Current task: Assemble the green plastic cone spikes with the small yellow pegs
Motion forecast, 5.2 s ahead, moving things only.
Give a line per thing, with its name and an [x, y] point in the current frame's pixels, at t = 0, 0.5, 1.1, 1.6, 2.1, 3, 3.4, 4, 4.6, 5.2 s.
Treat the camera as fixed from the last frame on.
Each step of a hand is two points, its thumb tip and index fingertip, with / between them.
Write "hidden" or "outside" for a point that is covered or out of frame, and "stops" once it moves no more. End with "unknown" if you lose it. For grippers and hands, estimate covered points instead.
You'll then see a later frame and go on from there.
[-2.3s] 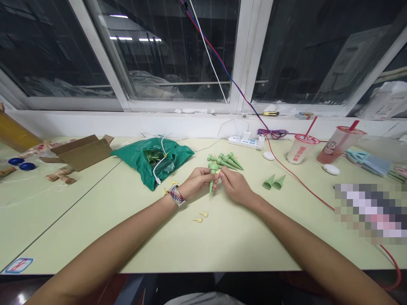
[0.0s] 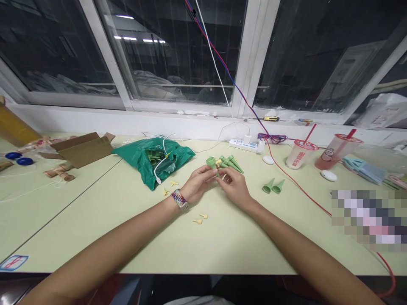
green plastic cone spike: [213, 164] [242, 159] [240, 163] stops
green plastic cone spike: [268, 186] [268, 186] [268, 186] [270, 188] [271, 189] [207, 167] hidden hidden [212, 163] [211, 160]
yellow T-shaped peg: [174, 184] [174, 184] [174, 184] [174, 184] [174, 184] [174, 184] [174, 184] [168, 177] [161, 170] [222, 163]
left hand: [218, 170]/[215, 172] [215, 172]/[213, 168] [215, 177]/[213, 174] [215, 176]/[214, 173] [217, 177]/[215, 174] [217, 170]/[221, 169] [213, 171]/[216, 170] [213, 178]/[214, 173] [210, 170]/[215, 168] [209, 169]/[211, 166]
right hand: [216, 178]/[218, 177] [245, 167]/[245, 168] [245, 171]/[244, 171] [270, 186]/[260, 181] [276, 185]/[275, 185] [218, 170]/[212, 163] [179, 181]/[177, 179] [177, 182]/[174, 183] [167, 174]/[158, 167] [219, 165]/[221, 164]

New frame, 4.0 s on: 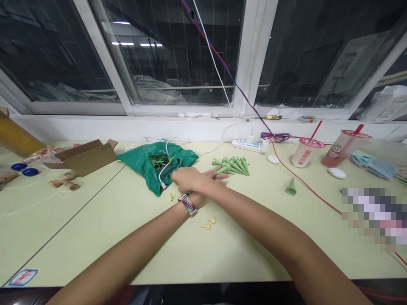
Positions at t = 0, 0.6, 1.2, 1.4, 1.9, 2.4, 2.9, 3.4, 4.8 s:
yellow T-shaped peg: [174, 182] [167, 175] [228, 165] [229, 165] [228, 168] [229, 170] [230, 169] [230, 170] hidden
left hand: [220, 181]/[220, 175] [216, 173]/[220, 170] [214, 172]/[216, 169] [217, 172]/[218, 172] [225, 174]/[224, 176] [226, 175]/[224, 176] [228, 177]/[225, 171] [226, 178]/[223, 168] [229, 181]/[228, 171]
right hand: [183, 186]/[179, 187] [173, 179]/[163, 172] [225, 167]/[227, 166] [229, 167]/[231, 167] [230, 166]/[232, 173] [232, 166]/[234, 175] [232, 167]/[234, 176] stops

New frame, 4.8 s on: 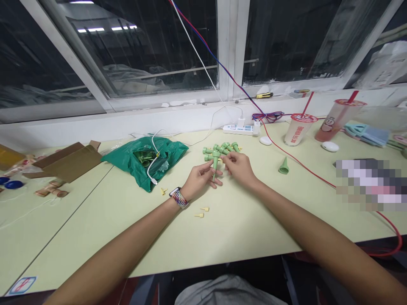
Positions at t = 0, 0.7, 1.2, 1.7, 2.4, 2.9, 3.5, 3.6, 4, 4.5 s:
green plastic cone spike: [216, 161] [215, 162] [215, 161] [216, 162] [216, 163] [215, 160] [213, 170] [214, 170] [214, 168] [204, 166]
yellow T-shaped peg: hidden hidden hidden hidden hidden hidden [217, 165] [217, 166] [218, 164] [208, 157]
left hand: [219, 169]/[218, 159] [218, 168]/[220, 162] [218, 169]/[218, 160] [220, 171]/[222, 166] [222, 172]/[223, 170] [219, 170]/[218, 160] [216, 167]/[218, 169] [216, 168]/[219, 170] [217, 167]/[219, 168] [205, 158]/[205, 161]
right hand: [221, 155]/[226, 165] [221, 160]/[223, 164] [221, 160]/[224, 167] [220, 160]/[225, 168] [218, 159]/[224, 169] [217, 159]/[222, 165] [216, 164]/[220, 171] [216, 164]/[220, 172] [218, 161]/[220, 163] [211, 207]/[209, 205]

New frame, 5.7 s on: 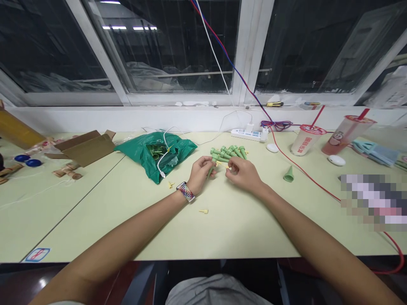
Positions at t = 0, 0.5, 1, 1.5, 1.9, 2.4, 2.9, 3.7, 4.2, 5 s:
left hand: [216, 163]/[213, 161] [217, 163]/[214, 161] [218, 164]/[215, 162] [226, 169]/[222, 170] stops
right hand: [229, 170]/[231, 170] [229, 170]/[230, 170] [229, 170]/[230, 169] [228, 169]/[229, 169] [228, 169]/[227, 170] [226, 168]/[229, 169] [226, 160]/[227, 171] [226, 167]/[228, 170] [225, 161]/[227, 173] [225, 167]/[225, 171]

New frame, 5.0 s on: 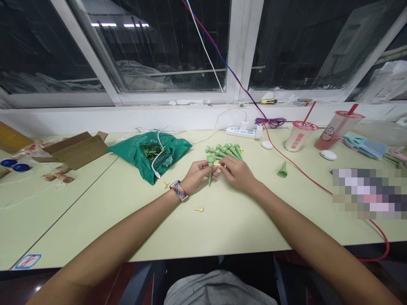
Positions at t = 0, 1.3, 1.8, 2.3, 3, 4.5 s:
left hand: [220, 167]/[218, 170] [220, 168]/[217, 172] [213, 172]/[214, 172] [217, 166]/[216, 171] [220, 169]/[216, 169] [225, 169]/[217, 173]
right hand: [220, 166]/[220, 169] [218, 162]/[221, 171] [216, 163]/[225, 171] [217, 167]/[219, 169] [217, 161]/[224, 169] [218, 159]/[229, 169]

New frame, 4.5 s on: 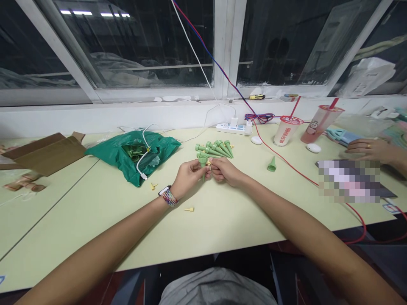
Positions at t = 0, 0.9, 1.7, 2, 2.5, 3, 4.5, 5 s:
green plastic cone spike: [203, 165] [202, 155] [234, 147] stops
green plastic cone spike: [272, 164] [272, 164] [272, 164] [272, 164] [272, 164] [266, 169] [167, 148] [189, 157]
yellow T-shaped peg: [209, 162] [208, 154] hidden hidden hidden [239, 147] stops
yellow T-shaped peg: [153, 186] [153, 186] [153, 186] [153, 186] [153, 186] [153, 186] hidden [214, 162]
left hand: [214, 168]/[206, 172] [208, 163]/[208, 161] [207, 165]/[209, 164] [207, 165]/[208, 165] [207, 166]/[208, 166] [208, 166]/[209, 167] [170, 142]/[169, 139] [191, 154]/[194, 149]
right hand: [207, 157]/[219, 167] [203, 166]/[207, 167] [237, 151]/[237, 154] [236, 151]/[236, 154] [241, 152]/[243, 152] [265, 171]/[259, 167] [174, 184]/[173, 187] [211, 164]/[212, 162]

